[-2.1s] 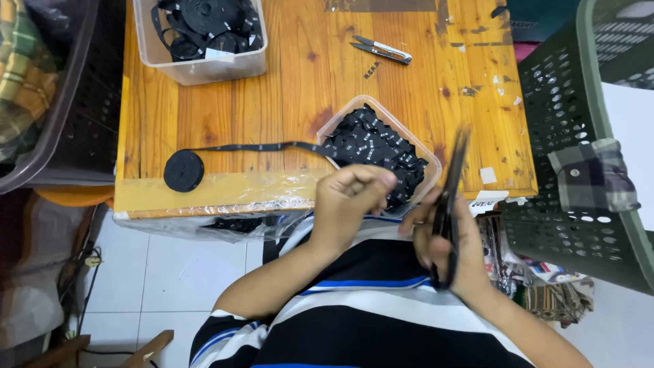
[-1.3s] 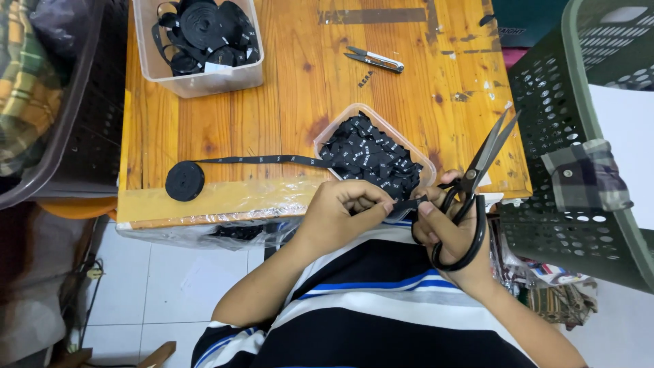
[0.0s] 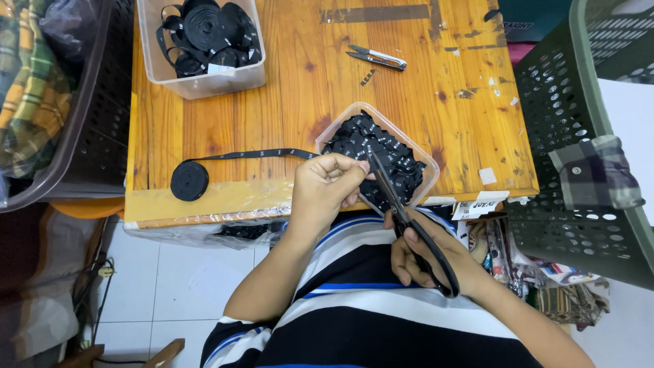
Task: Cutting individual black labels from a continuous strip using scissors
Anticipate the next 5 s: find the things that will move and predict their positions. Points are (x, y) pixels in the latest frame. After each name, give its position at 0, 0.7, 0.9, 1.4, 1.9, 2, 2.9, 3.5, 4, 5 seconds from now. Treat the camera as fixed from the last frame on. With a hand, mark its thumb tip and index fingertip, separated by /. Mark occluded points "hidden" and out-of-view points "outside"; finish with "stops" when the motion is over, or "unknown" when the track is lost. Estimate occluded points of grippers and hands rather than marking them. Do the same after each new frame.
large black scissors: (403, 218) (401, 219) (402, 219) (454, 179) (465, 174) (471, 175) (414, 228) (412, 223) (412, 224) (465, 169)
left hand: (369, 165)/(371, 166) (368, 165)/(371, 166) (368, 165)/(370, 166) (395, 190)/(398, 188) (392, 199)/(395, 199) (389, 201)/(392, 200) (366, 168)/(371, 170) (373, 169)/(378, 178) (374, 170)/(379, 178) (392, 197)/(394, 190)
right hand: (409, 229)/(380, 218) (403, 225)/(382, 229) (404, 227)/(384, 231) (403, 207)/(432, 176) (417, 195)/(441, 168) (421, 194)/(443, 168) (430, 246)/(392, 238) (427, 240)/(393, 238) (419, 234)/(394, 239) (413, 187)/(442, 161)

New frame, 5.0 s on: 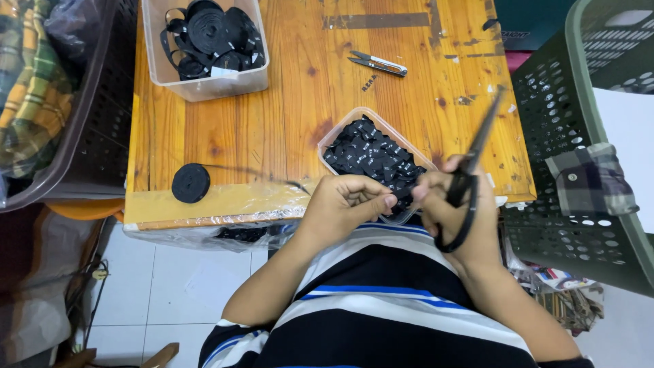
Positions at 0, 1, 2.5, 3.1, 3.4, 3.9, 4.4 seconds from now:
large black scissors: (466, 174) (424, 228) (462, 184) (488, 197) (429, 232) (421, 228) (419, 225)
left hand: (395, 200)/(397, 194) (380, 182)/(386, 184) (401, 205)/(402, 205) (385, 192)/(390, 185) (373, 177)/(378, 180) (382, 188)/(384, 183) (383, 188)/(386, 184)
right hand: (415, 191)/(444, 166) (436, 237)/(393, 239) (401, 212)/(434, 181) (489, 249)/(454, 175) (424, 242)/(400, 241) (414, 237)/(398, 244) (409, 233)/(392, 238)

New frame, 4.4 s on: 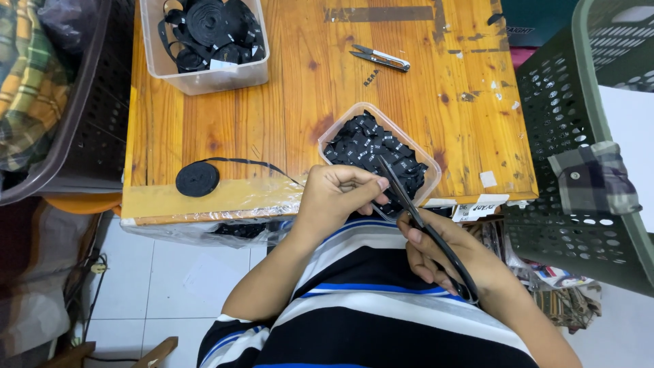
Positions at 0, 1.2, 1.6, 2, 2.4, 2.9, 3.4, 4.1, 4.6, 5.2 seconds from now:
large black scissors: (420, 223) (475, 174) (455, 229) (428, 229) (425, 225) (421, 225) (442, 208) (474, 171) (452, 231) (431, 218)
left hand: (384, 185)/(386, 181) (395, 203)/(400, 198) (370, 177)/(375, 171) (377, 177)/(382, 179) (385, 185)/(387, 180) (385, 185)/(387, 183) (379, 178)/(383, 177) (394, 195)/(398, 188) (373, 172)/(377, 176) (390, 187)/(395, 181)
right hand: (410, 231)/(392, 236) (426, 192)/(451, 165) (492, 238)/(416, 222) (446, 249)/(392, 232) (444, 238)/(391, 226) (427, 236)/(392, 233) (433, 229)/(405, 193) (430, 180)/(459, 159) (463, 242)/(411, 230) (445, 216)/(399, 214)

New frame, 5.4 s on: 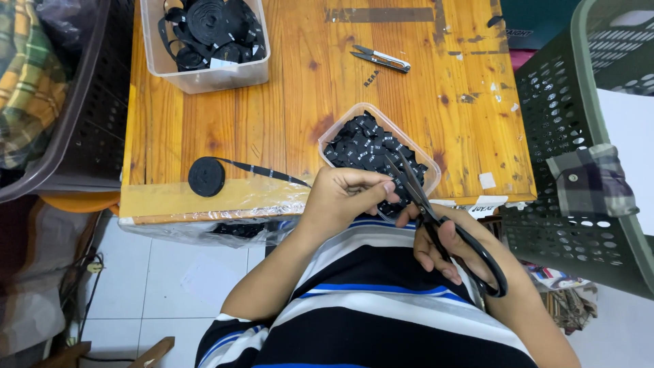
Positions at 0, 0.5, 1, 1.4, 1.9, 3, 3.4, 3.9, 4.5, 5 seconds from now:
large black scissors: (430, 217) (429, 216) (426, 216) (448, 205) (455, 165) (392, 227) (402, 224) (402, 219) stops
left hand: (391, 187)/(396, 181) (391, 189)/(396, 182) (389, 186)/(394, 179) (388, 184)/(393, 178) (386, 189)/(392, 182) (352, 154)/(358, 158) (361, 165)/(367, 171) (363, 168)/(369, 175) (364, 167)/(370, 174) (366, 164)/(370, 172)
right hand: (444, 214)/(398, 213) (442, 216)/(398, 215) (434, 218)/(396, 218) (457, 239)/(414, 191) (412, 180)/(437, 154) (399, 267)/(392, 220) (414, 255)/(397, 234) (414, 248)/(398, 230) stops

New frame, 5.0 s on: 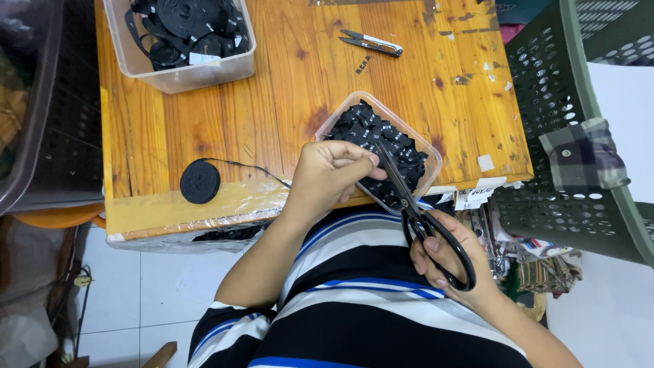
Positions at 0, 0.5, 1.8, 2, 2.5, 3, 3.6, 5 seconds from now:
large black scissors: (413, 210) (439, 208) (459, 204) (437, 221) (430, 214) (421, 212) (416, 214) (472, 211)
left hand: (373, 158)/(378, 167) (378, 160)/(381, 167) (370, 164)/(378, 153) (371, 155)/(375, 153) (387, 159)/(389, 157) (385, 159)/(390, 157) (385, 158)/(390, 154) (388, 166)/(392, 161)
right hand: (426, 239)/(410, 219) (432, 253)/(435, 214) (533, 267)/(445, 190) (505, 283)/(418, 223) (489, 274)/(413, 201) (428, 241)/(404, 200) (415, 241)/(398, 207) (504, 257)/(447, 206)

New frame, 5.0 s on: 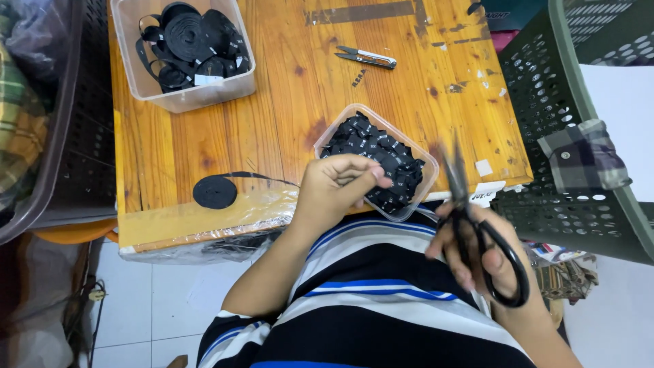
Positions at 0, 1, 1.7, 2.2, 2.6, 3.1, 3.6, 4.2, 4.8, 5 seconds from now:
large black scissors: (463, 215) (420, 220) (453, 196) (453, 159) (477, 174) (433, 227) (422, 217) (418, 213) (462, 178) (457, 174)
black label strip roll: (215, 191) (214, 191) (214, 193) (216, 190) (223, 184) stops
left hand: (381, 174)/(385, 169) (383, 173)/(388, 178) (382, 174)/(389, 177) (395, 188)/(399, 183) (391, 180)/(397, 177) (377, 164)/(385, 165) (384, 169)/(389, 165) (382, 168)/(387, 165) (403, 194)/(406, 196) (405, 191)/(410, 194)
right hand: (494, 258)/(440, 211) (425, 233)/(401, 228) (441, 212)/(431, 182) (409, 176)/(434, 149) (466, 193)/(456, 165) (476, 279)/(411, 233) (443, 253)/(399, 218) (417, 223)/(398, 228) (412, 205)/(439, 174) (408, 196)/(435, 171)

